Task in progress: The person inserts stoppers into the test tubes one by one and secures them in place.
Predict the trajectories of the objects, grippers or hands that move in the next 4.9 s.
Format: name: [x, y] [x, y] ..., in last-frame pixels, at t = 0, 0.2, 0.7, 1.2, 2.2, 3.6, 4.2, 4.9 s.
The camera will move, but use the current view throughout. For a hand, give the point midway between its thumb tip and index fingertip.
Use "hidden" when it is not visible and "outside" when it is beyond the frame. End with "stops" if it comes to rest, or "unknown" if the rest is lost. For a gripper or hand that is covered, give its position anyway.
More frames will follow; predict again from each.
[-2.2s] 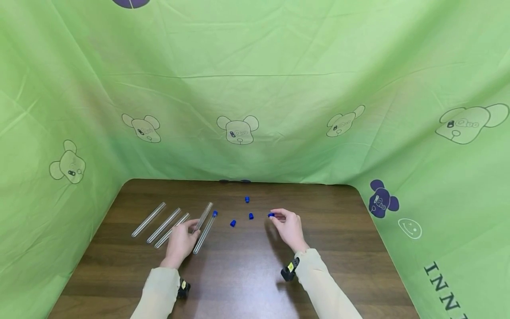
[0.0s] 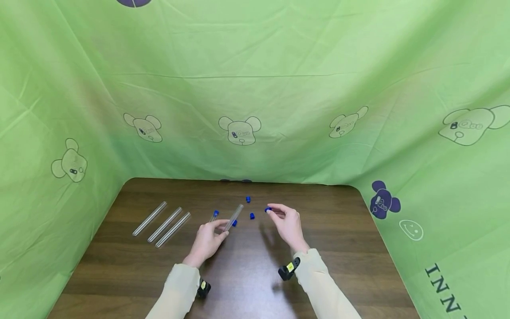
clear glass test tube: [229, 225] [231, 225] [237, 228] [241, 230] [245, 232] stops
blue stopper: [268, 209] [268, 209] [267, 209] [266, 206] [262, 207] [260, 208] stops
left hand: [243, 227] [245, 228] [250, 230] [254, 232] [257, 233] [259, 235] stops
right hand: [281, 208] [280, 207] [280, 206] [280, 204] [278, 202] [275, 205] [273, 206] [270, 207]

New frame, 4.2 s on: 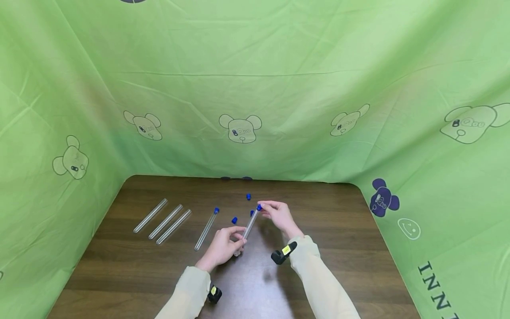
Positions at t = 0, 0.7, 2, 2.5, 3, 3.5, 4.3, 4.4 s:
right hand: [274, 204] [271, 205] [264, 207] stops

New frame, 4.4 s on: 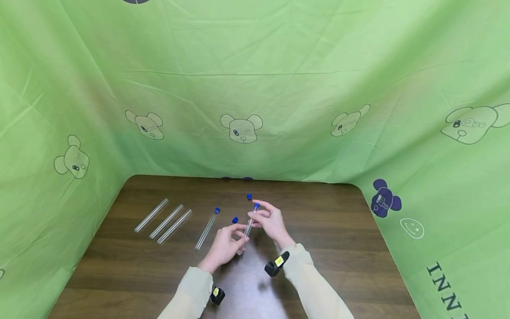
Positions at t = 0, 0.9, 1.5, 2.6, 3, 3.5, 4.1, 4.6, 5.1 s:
clear glass test tube: [248, 230] [244, 230] [238, 228] [221, 218] [214, 217] [210, 216] [208, 220] [204, 221] [202, 221]
blue stopper: [257, 206] [253, 207] [246, 204] [226, 194] [220, 192] [217, 192] [215, 196] [212, 198] [211, 198]
left hand: [262, 233] [258, 232] [252, 231] [235, 222] [229, 220] [225, 219] [222, 224] [218, 223] [216, 224]

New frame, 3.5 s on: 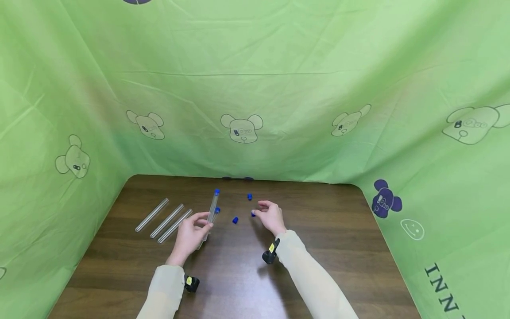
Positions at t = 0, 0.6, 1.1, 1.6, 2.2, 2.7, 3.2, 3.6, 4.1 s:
clear glass test tube: [210, 216] [208, 219] [204, 220] [202, 221] [198, 222] stops
blue stopper: [217, 191] [215, 195] [212, 197] [211, 198] [206, 200] [207, 202] [206, 203] stops
left hand: [225, 219] [222, 223] [218, 223] [216, 224] [213, 225] stops

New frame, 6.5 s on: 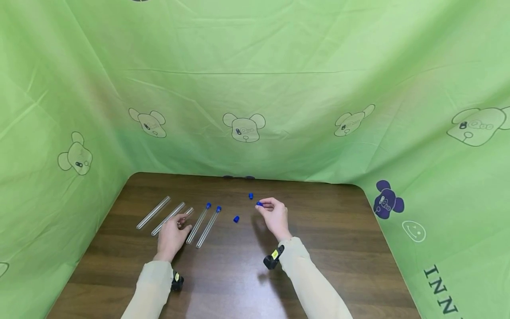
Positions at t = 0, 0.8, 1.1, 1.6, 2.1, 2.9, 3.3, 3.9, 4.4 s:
left hand: [203, 220] [194, 223] [192, 224] [190, 226] [189, 228] [191, 225] [192, 222] [195, 220] [196, 219]

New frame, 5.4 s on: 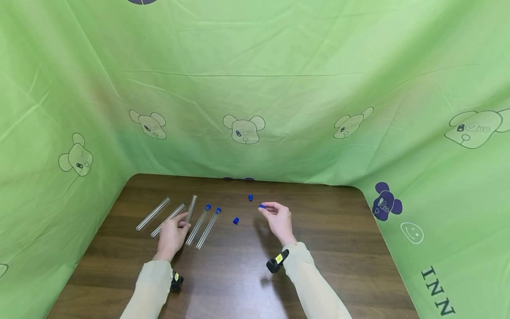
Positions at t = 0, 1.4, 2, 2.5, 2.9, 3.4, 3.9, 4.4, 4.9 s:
clear glass test tube: [188, 219] [199, 219] [202, 218] [205, 220] [208, 222] [212, 223] [214, 224] stops
left hand: [202, 218] [213, 219] [217, 219] [219, 219] [223, 222] [226, 223] [229, 224] stops

